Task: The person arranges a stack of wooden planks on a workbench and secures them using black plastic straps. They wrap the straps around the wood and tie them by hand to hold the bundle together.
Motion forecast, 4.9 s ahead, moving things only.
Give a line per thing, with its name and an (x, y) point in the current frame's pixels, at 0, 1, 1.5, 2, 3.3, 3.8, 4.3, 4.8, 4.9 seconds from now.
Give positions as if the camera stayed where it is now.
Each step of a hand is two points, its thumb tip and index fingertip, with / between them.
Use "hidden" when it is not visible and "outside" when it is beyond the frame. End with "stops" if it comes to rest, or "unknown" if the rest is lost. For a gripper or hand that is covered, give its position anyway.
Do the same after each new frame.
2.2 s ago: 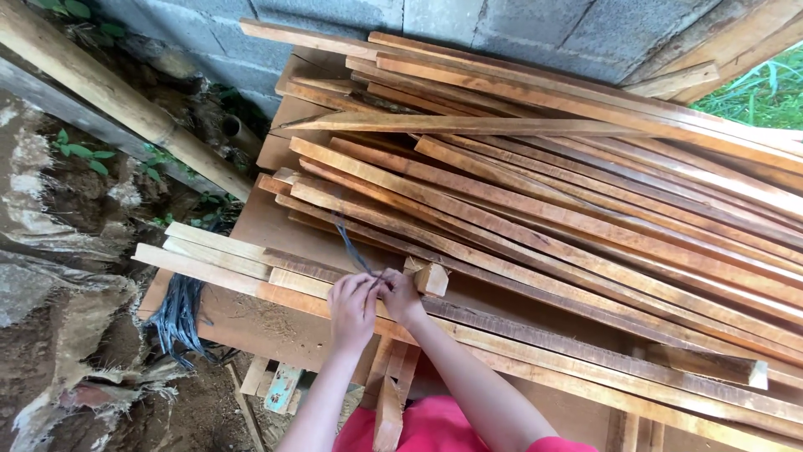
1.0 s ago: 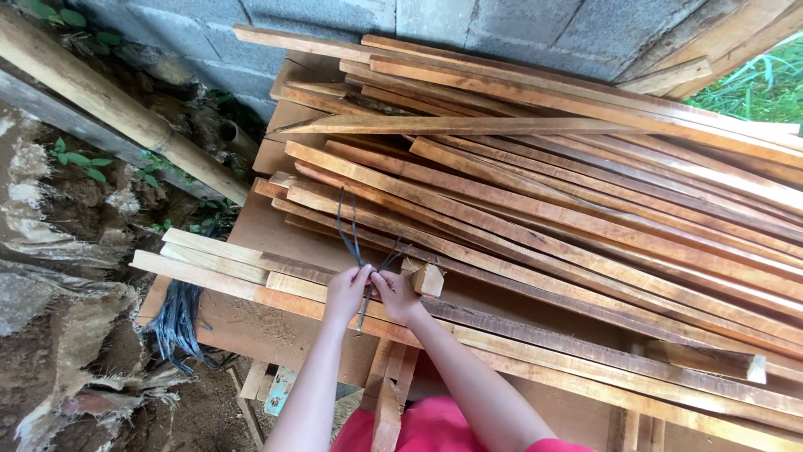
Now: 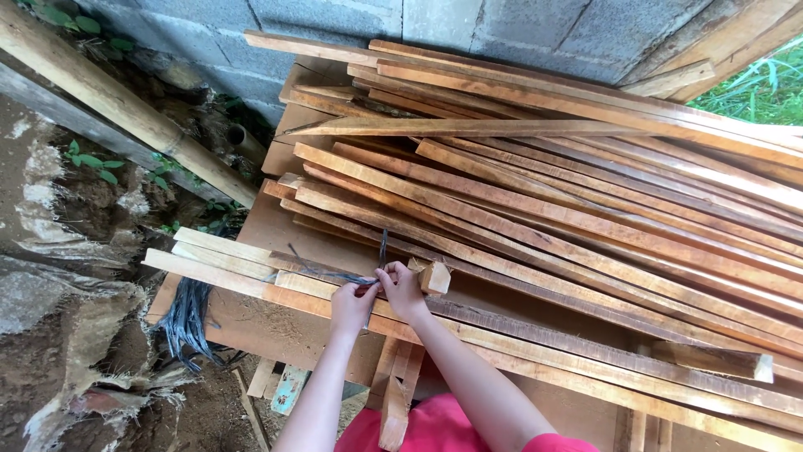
left hand: (381, 286)/(376, 287) (377, 289)/(371, 290) (372, 287)/(371, 285) (374, 287)/(371, 283) (366, 300)/(375, 301) (362, 271)/(369, 289) (360, 294)/(372, 306) (374, 293)/(372, 283) (374, 288)/(372, 286)
right hand: (380, 270)/(383, 274) (386, 288)/(380, 292) (380, 294)/(379, 298) (377, 294)/(377, 287) (383, 260)/(388, 266) (380, 266)/(386, 280) (377, 259)/(377, 269) (379, 255)/(379, 267) (383, 256)/(381, 267)

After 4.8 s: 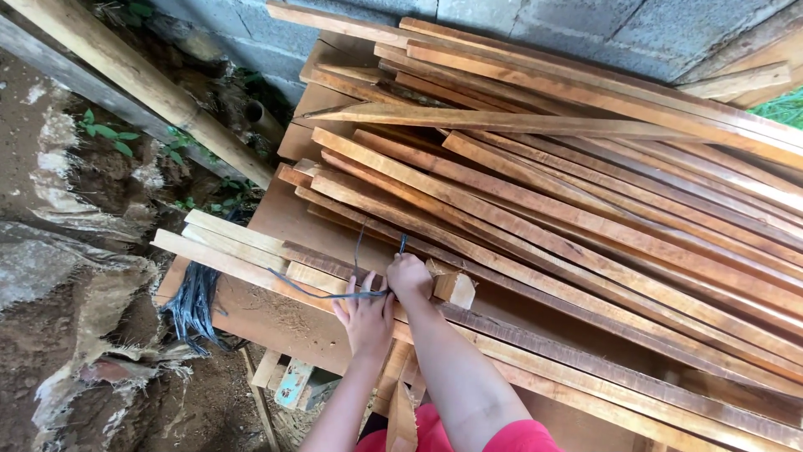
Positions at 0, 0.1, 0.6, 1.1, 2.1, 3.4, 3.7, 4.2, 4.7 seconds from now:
left hand: (392, 299)/(390, 288) (392, 293)/(391, 291) (387, 292)/(391, 293) (386, 294)/(388, 295) (398, 293)/(398, 304) (396, 292)/(397, 304) stops

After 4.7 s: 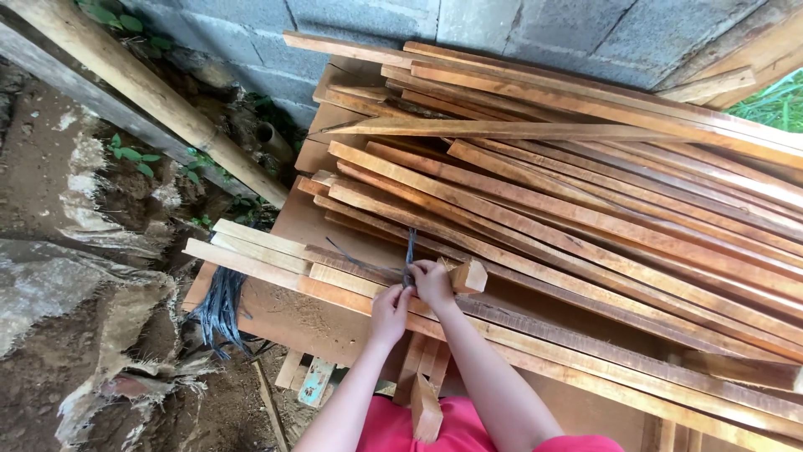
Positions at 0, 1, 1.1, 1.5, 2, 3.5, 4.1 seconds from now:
left hand: (409, 289)/(414, 300) (404, 274)/(408, 271) (401, 273)/(403, 272) (408, 278)/(406, 274) (413, 275)/(413, 277) (412, 277)/(410, 276) (403, 262)/(397, 265)
right hand: (411, 267)/(409, 266) (413, 265)/(408, 270) (412, 265)/(408, 266) (414, 263)/(409, 266) (415, 264)/(409, 267) (413, 282)/(416, 276) (424, 293)/(415, 289)

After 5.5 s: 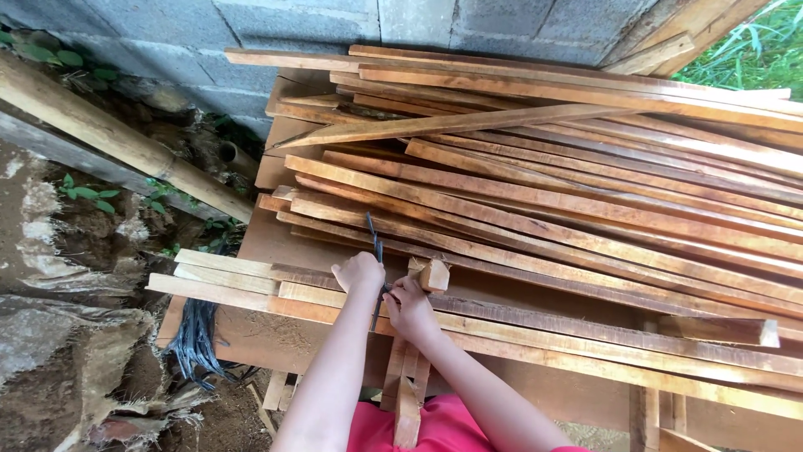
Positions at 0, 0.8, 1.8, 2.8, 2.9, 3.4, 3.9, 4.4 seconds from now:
black plastic strap: (381, 284) (381, 287) (384, 282) (376, 268) (374, 265) (366, 287) stops
left hand: (375, 268)/(374, 272) (378, 261)/(379, 264) (383, 252)/(382, 254) (382, 277)/(379, 278) (381, 278)/(377, 280) (373, 310)/(367, 288) (364, 327)/(360, 300) (232, 369)/(237, 364)
right hand: (383, 295)/(391, 302) (382, 302)/(388, 303) (392, 314)/(396, 296) (376, 256)/(372, 260) (379, 252)/(373, 257) (373, 323)/(384, 281) (376, 319)/(381, 276) (250, 338)/(255, 322)

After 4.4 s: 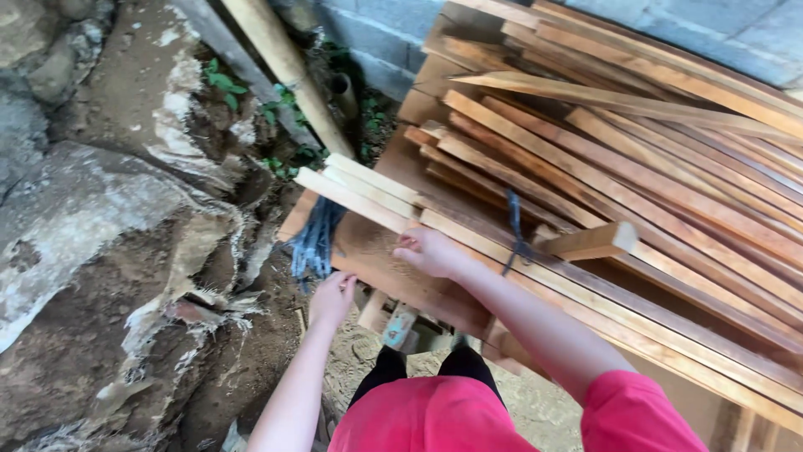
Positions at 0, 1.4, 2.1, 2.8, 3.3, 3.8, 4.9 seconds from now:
black plastic strap: hidden (326, 249) (416, 239) (636, 330) (669, 353) (711, 384) (710, 382)
left hand: (354, 281)/(356, 279) (316, 243)/(319, 244) (376, 246)/(374, 248) (570, 282)/(550, 267) (645, 360)/(635, 341) (636, 379)/(671, 326) (702, 396)/(683, 333)
right hand: (398, 255)/(400, 243) (338, 241)/(337, 232) (418, 250)/(415, 252) (667, 373)/(645, 361) (674, 364)/(660, 361) (698, 402)/(738, 363) (709, 387)/(734, 360)

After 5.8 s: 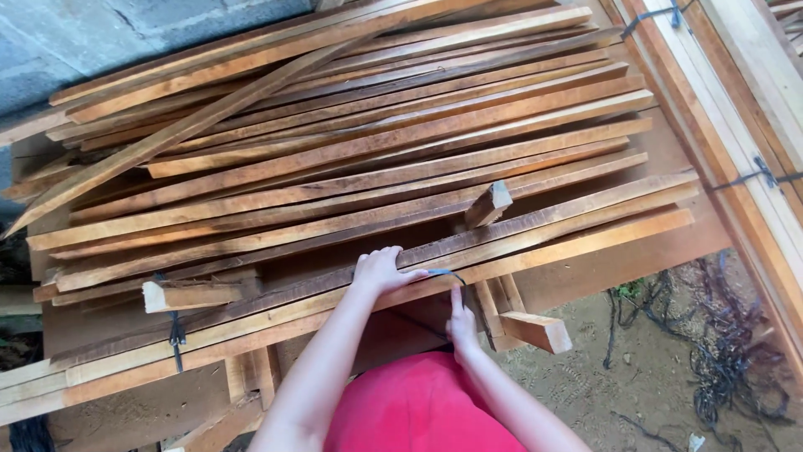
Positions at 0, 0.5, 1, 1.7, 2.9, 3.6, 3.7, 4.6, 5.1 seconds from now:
black plastic strap: (447, 274) (456, 257) (455, 257) (440, 254) (430, 310) (427, 248) (427, 248) (425, 245) (427, 233)
left hand: (424, 271)/(401, 253) (420, 314)/(407, 241) (411, 305)/(405, 245) (373, 280)/(373, 279) (411, 242)/(395, 253) (423, 236)/(425, 240) (423, 237)/(424, 240) (421, 248)/(425, 238) (430, 240)/(427, 253)
right hand: (454, 289)/(444, 314) (445, 253)/(440, 280) (438, 268)/(445, 293) (431, 317)/(453, 269) (435, 302)/(429, 299) (440, 312)/(436, 321) (441, 315)/(441, 328) (429, 249)/(426, 250) (440, 255)/(441, 249)

